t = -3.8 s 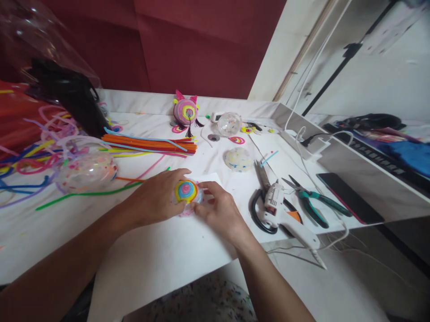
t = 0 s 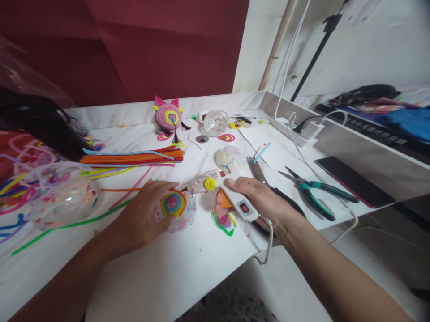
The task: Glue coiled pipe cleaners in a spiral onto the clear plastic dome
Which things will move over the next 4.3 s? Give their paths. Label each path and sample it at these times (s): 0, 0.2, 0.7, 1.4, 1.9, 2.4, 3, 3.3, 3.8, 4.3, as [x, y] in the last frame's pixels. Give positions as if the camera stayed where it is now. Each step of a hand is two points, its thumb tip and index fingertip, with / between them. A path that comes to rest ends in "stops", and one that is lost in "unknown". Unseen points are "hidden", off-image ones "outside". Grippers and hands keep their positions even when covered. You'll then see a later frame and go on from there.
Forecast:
white hot glue gun: [225, 183] [225, 183] [228, 184] [233, 189] [236, 193] [243, 195] [252, 200] [255, 201] [262, 203] [263, 205]
left hand: [174, 213]/[176, 188] [173, 212]/[176, 188] [171, 212]/[174, 188] [175, 212]/[176, 188] [175, 213]/[181, 194] [173, 213]/[180, 195] [174, 206]/[173, 182] [179, 208]/[176, 184] [181, 210]/[188, 183] [176, 208]/[188, 182]
right hand: [221, 178]/[221, 204] [220, 179]/[222, 206] [223, 180]/[224, 205] [231, 185]/[230, 211] [235, 190]/[230, 215] [245, 191]/[234, 210] [255, 198]/[233, 211] [258, 201]/[237, 212] [266, 205]/[252, 220] [267, 208]/[252, 219]

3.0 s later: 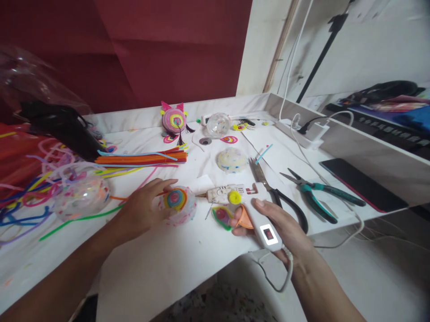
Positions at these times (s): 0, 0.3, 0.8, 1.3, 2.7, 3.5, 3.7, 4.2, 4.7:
white hot glue gun: [248, 199] [251, 200] [258, 202] [259, 204] [258, 200] [256, 201] [249, 199] [239, 196] [236, 194]
clear dome with rainbow pipe cleaner spiral: [178, 204] [180, 204] [185, 207] [185, 206] [188, 206] [185, 214] stops
left hand: [176, 203]/[175, 181] [180, 205]/[179, 183] [182, 207]/[190, 182] [178, 205]/[189, 181] [185, 211]/[185, 182] [177, 216]/[184, 187] stops
right hand: [250, 197]/[231, 210] [254, 200]/[234, 210] [261, 204]/[249, 218] [263, 207]/[249, 218] [261, 202]/[247, 214] [258, 201]/[243, 216] [250, 198]/[236, 215] [239, 193]/[229, 212] [235, 190]/[230, 214]

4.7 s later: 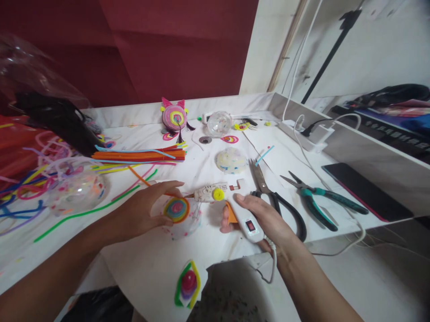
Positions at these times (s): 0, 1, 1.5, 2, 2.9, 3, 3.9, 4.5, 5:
white hot glue gun: [232, 197] [238, 201] [242, 206] [242, 210] [243, 204] [242, 203] [229, 194] [235, 199] [245, 211]
left hand: [172, 218]/[180, 185] [172, 215]/[183, 200] [174, 216]/[185, 202] [177, 216]/[185, 202] [173, 216]/[185, 204] [173, 216]/[185, 203] [171, 218]/[180, 188] [170, 218]/[179, 188] [168, 216]/[189, 203]
right hand: [231, 193]/[225, 217] [237, 197]/[231, 224] [242, 203]/[231, 230] [241, 206]/[231, 233] [243, 200]/[227, 219] [242, 199]/[226, 218] [228, 188]/[217, 210] [234, 195]/[222, 215] [243, 208]/[231, 231]

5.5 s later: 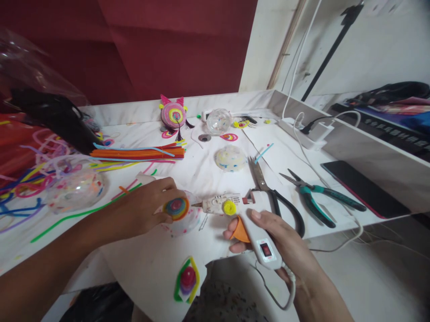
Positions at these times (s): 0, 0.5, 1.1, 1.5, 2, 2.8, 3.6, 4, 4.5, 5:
white hot glue gun: [247, 211] [248, 212] [247, 209] [250, 209] [255, 210] [266, 215] [266, 207] [259, 205] [239, 192] [234, 188]
clear dome with rainbow pipe cleaner spiral: [179, 213] [179, 212] [179, 211] [178, 211] [178, 211] [190, 215] [189, 204] [182, 207] stops
white paper sheet: [161, 255] [161, 255] [161, 255] [161, 255] [163, 258] [175, 255] [173, 233] [166, 236] stops
left hand: [167, 213]/[185, 205] [168, 213]/[185, 204] [169, 215]/[181, 182] [170, 217]/[177, 180] [182, 207]/[172, 176] [192, 219]/[191, 181] [189, 207]/[196, 173] [180, 211]/[190, 175] [178, 210]/[188, 173] [177, 211]/[187, 172]
right hand: [246, 207]/[232, 230] [248, 210]/[232, 231] [247, 207]/[232, 220] [251, 207]/[235, 220] [255, 208]/[238, 221] [268, 215]/[246, 223] [266, 206]/[247, 218] [258, 204]/[241, 214] [240, 190]/[228, 204] [233, 187]/[227, 199]

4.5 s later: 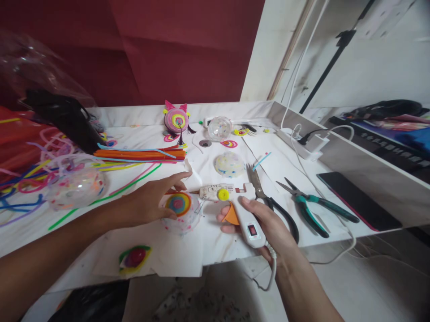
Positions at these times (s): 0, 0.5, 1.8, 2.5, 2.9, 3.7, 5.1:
white hot glue gun: [236, 198] [232, 193] [227, 187] [230, 188] [236, 193] [247, 207] [264, 203]
left hand: [176, 213]/[188, 176] [175, 213]/[187, 175] [176, 213]/[189, 174] [176, 212]/[187, 176] [177, 210]/[192, 196] [173, 211]/[187, 190] [175, 196]/[182, 180]
right hand: [237, 196]/[225, 209] [231, 193]/[224, 204] [225, 183]/[221, 199] [228, 183]/[228, 205] [234, 188]/[227, 211] [247, 205]/[229, 220] [278, 224]/[263, 201]

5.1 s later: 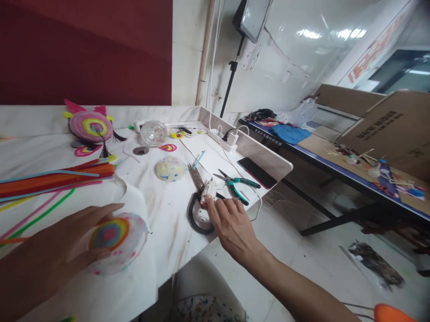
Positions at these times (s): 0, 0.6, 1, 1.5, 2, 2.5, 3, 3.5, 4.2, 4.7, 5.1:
white hot glue gun: [207, 199] [212, 208] stops
clear dome with rainbow pipe cleaner spiral: [114, 241] [118, 244] [115, 245] [115, 245] [115, 246] [115, 244] [114, 244] [114, 245] [112, 260] stops
white paper sheet: [101, 282] [101, 282] [101, 282] [101, 282] [101, 282] [101, 282] [101, 282] [101, 282] [87, 316] stops
left hand: [107, 229]/[116, 204] [107, 245]/[124, 209] [106, 249]/[125, 207] [106, 250]/[123, 203] [101, 253]/[119, 196] [100, 254]/[118, 195] [105, 251]/[119, 195] [107, 251]/[118, 196] [111, 261]/[126, 203] [114, 261]/[123, 204] [106, 265]/[121, 203]
right hand: [220, 212]/[206, 197] [141, 245]/[130, 230] [131, 232]/[126, 231] [128, 230]/[125, 230] [132, 231]/[133, 237] [135, 228]/[133, 236] [137, 223]/[124, 230] [135, 224]/[124, 231] [133, 249]/[129, 251] [137, 244]/[126, 243] [140, 239]/[121, 237]

